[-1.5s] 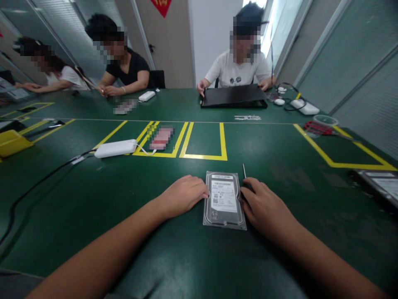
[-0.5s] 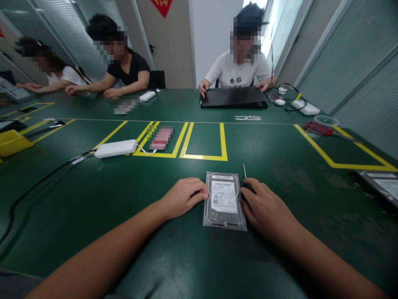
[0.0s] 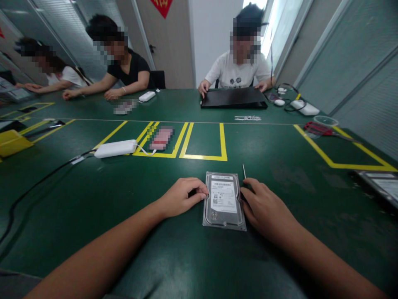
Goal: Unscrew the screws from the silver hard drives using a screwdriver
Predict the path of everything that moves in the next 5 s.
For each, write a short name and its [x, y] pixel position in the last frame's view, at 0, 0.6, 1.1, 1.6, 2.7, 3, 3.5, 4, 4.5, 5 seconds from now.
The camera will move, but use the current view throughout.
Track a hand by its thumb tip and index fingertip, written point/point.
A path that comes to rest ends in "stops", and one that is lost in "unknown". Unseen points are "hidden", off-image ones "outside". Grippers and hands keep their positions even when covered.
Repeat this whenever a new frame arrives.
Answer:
black and yellow screwdriver: [245, 174] [245, 174] [245, 174] [245, 174] [245, 174] [255, 189] [264, 170] [226, 162] [214, 167] [213, 168]
right hand: [244, 200]/[241, 194] [244, 200]/[241, 193] [244, 199]/[241, 194] [243, 199]/[240, 193] [246, 195]/[243, 186] [249, 190]/[246, 181] [255, 173]/[256, 162] [219, 166]/[220, 152] [210, 174]/[210, 165] [209, 175]/[208, 166]

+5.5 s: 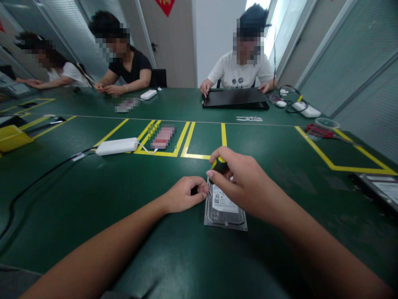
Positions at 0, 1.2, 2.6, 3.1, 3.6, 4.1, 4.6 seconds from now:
black and yellow screwdriver: [218, 167] [211, 176] stops
right hand: [213, 173]/[211, 167] [213, 164]/[210, 161] stops

